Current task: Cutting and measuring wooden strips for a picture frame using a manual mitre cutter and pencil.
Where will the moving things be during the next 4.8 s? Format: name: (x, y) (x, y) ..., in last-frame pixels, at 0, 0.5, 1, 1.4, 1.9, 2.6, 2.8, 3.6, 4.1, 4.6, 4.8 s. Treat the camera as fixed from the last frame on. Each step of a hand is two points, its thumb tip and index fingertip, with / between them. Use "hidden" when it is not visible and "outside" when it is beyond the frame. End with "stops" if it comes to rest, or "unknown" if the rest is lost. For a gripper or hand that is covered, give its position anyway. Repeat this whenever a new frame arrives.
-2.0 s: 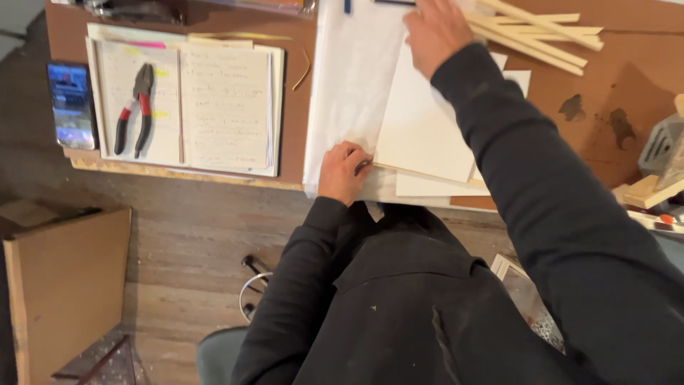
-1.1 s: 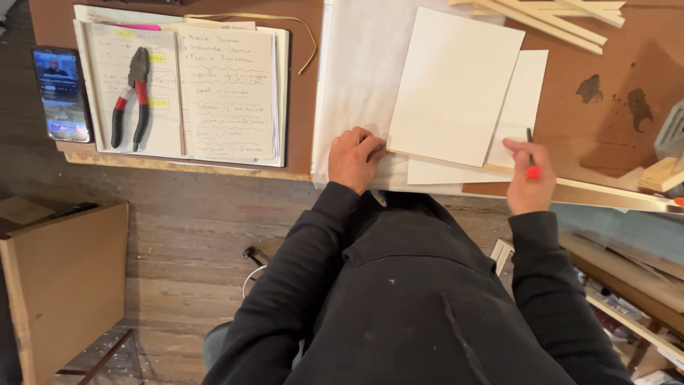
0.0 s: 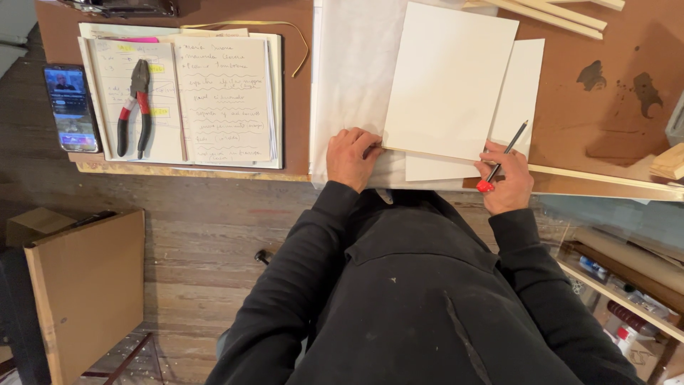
black pencil with red topper: (506, 154) (571, 159) (562, 155) (538, 141) (524, 140) (533, 148) (581, 115) (580, 97) stops
long thin wooden strip: (566, 174) (575, 174) (603, 172) (606, 171) (605, 171) (603, 170) (605, 172) (620, 191) (648, 217) (536, 204) (413, 214)
left hand: (381, 149)/(377, 143) (397, 155)/(393, 143) (473, 165)/(481, 154) (478, 163)/(484, 154) (480, 164)/(487, 154) (478, 164)/(485, 154) (477, 163)/(486, 153) (471, 180)/(485, 161) (453, 207)/(455, 195) (365, 256)/(361, 250) (299, 286)/(292, 280)
right hand: (480, 163)/(486, 155) (558, 154)/(550, 155) (562, 141)/(554, 123) (515, 143)/(509, 145) (504, 146)/(502, 148) (517, 142)/(516, 141) (554, 118)/(557, 122) (542, 185)/(545, 181) (542, 214)/(546, 206) (418, 243)/(423, 230) (329, 273)/(334, 260)

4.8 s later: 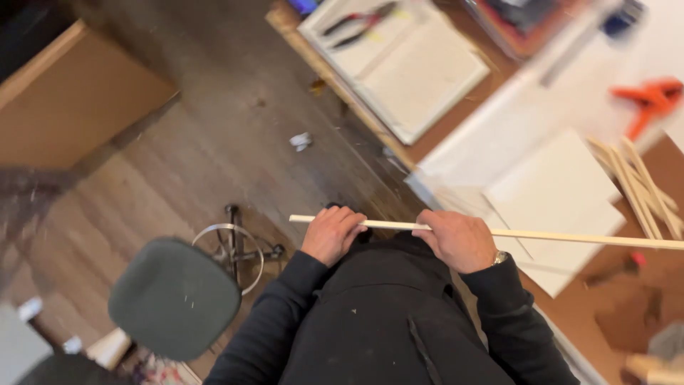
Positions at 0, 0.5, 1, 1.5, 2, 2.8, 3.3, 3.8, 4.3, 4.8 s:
long thin wooden strip: (529, 234) (247, 117) outside outside outside outside outside outside outside outside
left hand: (364, 229)/(361, 221) (200, 241)/(195, 245) (59, 219)/(66, 224) outside outside outside outside outside outside outside
right hand: (414, 233)/(424, 228) (205, 200)/(214, 188) (26, 129)/(32, 115) outside outside outside outside outside outside outside

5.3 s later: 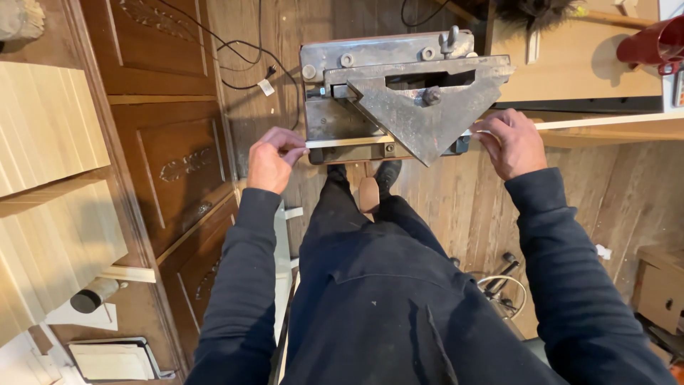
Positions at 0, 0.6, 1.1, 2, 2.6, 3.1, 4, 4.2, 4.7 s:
long thin wooden strip: (508, 127) (526, 116) (553, 103) (503, 92) (500, 88) (524, 111) (399, 154) (397, 151) (507, 67)
left hand: (305, 150)/(300, 144) (300, 134)/(298, 130) (312, 128)/(298, 128) (312, 123)/(299, 124) (314, 123)/(307, 119) (318, 109)/(305, 114) (304, 104)/(295, 112) (302, 102)/(295, 110) (310, 103)/(296, 114)
right hand: (478, 135)/(476, 129) (466, 125)/(470, 117) (473, 137)/(480, 138) (467, 133)/(472, 133) (479, 139)/(479, 142) (559, 186)/(560, 191) (548, 101)/(553, 106) (541, 96)/(545, 102) (534, 130)/(538, 136)

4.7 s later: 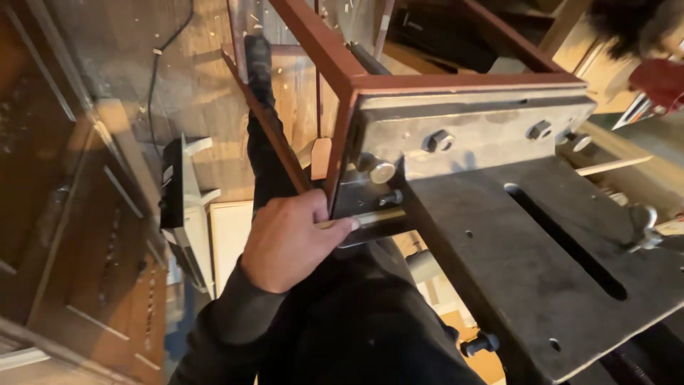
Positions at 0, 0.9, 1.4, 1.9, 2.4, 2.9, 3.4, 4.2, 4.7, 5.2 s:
long thin wooden strip: (588, 170) (384, 202) (555, 182) (554, 183) (548, 189) (543, 199) (542, 196) (542, 193) (544, 182) (544, 183)
left hand: (354, 223)/(320, 227) (356, 224)/(317, 229) (355, 228)/(323, 232) (321, 238)/(303, 244) (338, 242)/(322, 232) (346, 257)/(325, 253) (350, 248)/(331, 245) (344, 245)/(321, 241) (343, 243)/(323, 241) (351, 228)/(330, 229)
right hand: (528, 159)/(528, 166) (493, 162)/(493, 170) (496, 172)/(495, 180) (491, 194)/(496, 198) (505, 209)/(509, 211) (483, 223)/(486, 224) (484, 219)/(486, 219) (455, 206)/(456, 207) (508, 208)/(508, 209) (481, 193)/(481, 193)

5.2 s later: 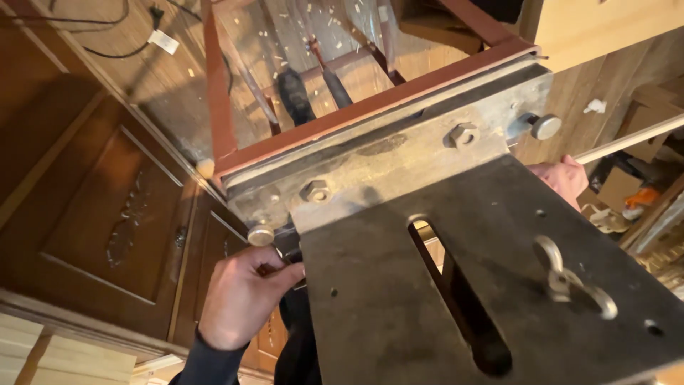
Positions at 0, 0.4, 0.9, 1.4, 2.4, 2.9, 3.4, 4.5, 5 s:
long thin wooden strip: (588, 156) (587, 144) outside (606, 219) (582, 274) (597, 227) (602, 237) (592, 209) (593, 210)
left hand: (299, 269)/(284, 271) (308, 262)/(281, 272) (314, 258)/(281, 266) (308, 262)/(278, 273) (319, 331)/(289, 335) (289, 284)/(269, 285) (293, 278)/(269, 280) (305, 265)/(277, 268) (305, 265)/(280, 269)
right hand: (540, 170)/(542, 170) (522, 132)/(524, 133) (492, 141)/(501, 132) (498, 201)/(511, 178) (529, 235)/(549, 236) (536, 189)/(536, 180) (500, 231)/(507, 215) (504, 212)/(504, 197) (503, 218)/(507, 201)

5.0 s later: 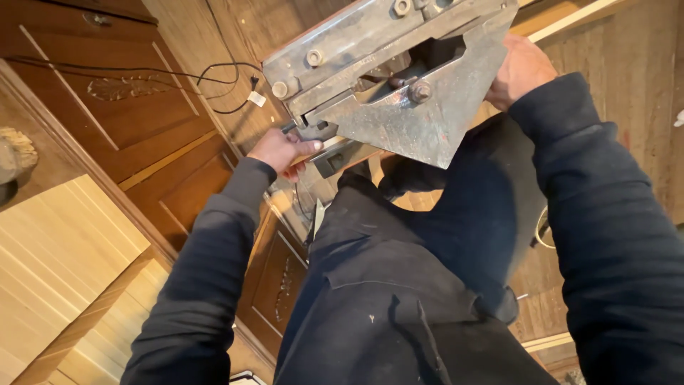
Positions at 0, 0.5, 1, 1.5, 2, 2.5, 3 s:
long thin wooden strip: (531, 37) (533, 41) (562, 28) (567, 18) (566, 18) (588, 13) outside
short mitred wooden strip: hidden hidden (345, 139) (299, 158) (306, 162) (322, 149) (328, 143)
left hand: (320, 146)/(304, 159) (321, 148)/(304, 162) (313, 151)/(302, 166) (274, 180)/(257, 177) (283, 187)/(262, 179) (285, 167)/(278, 164) (290, 158)/(293, 156)
right hand: (470, 79)/(468, 63) (457, 95)/(456, 74) (453, 98)/(454, 81) (455, 92)/(454, 72) (456, 91)/(453, 68) (469, 74)/(464, 59) (533, 40)/(519, 37)

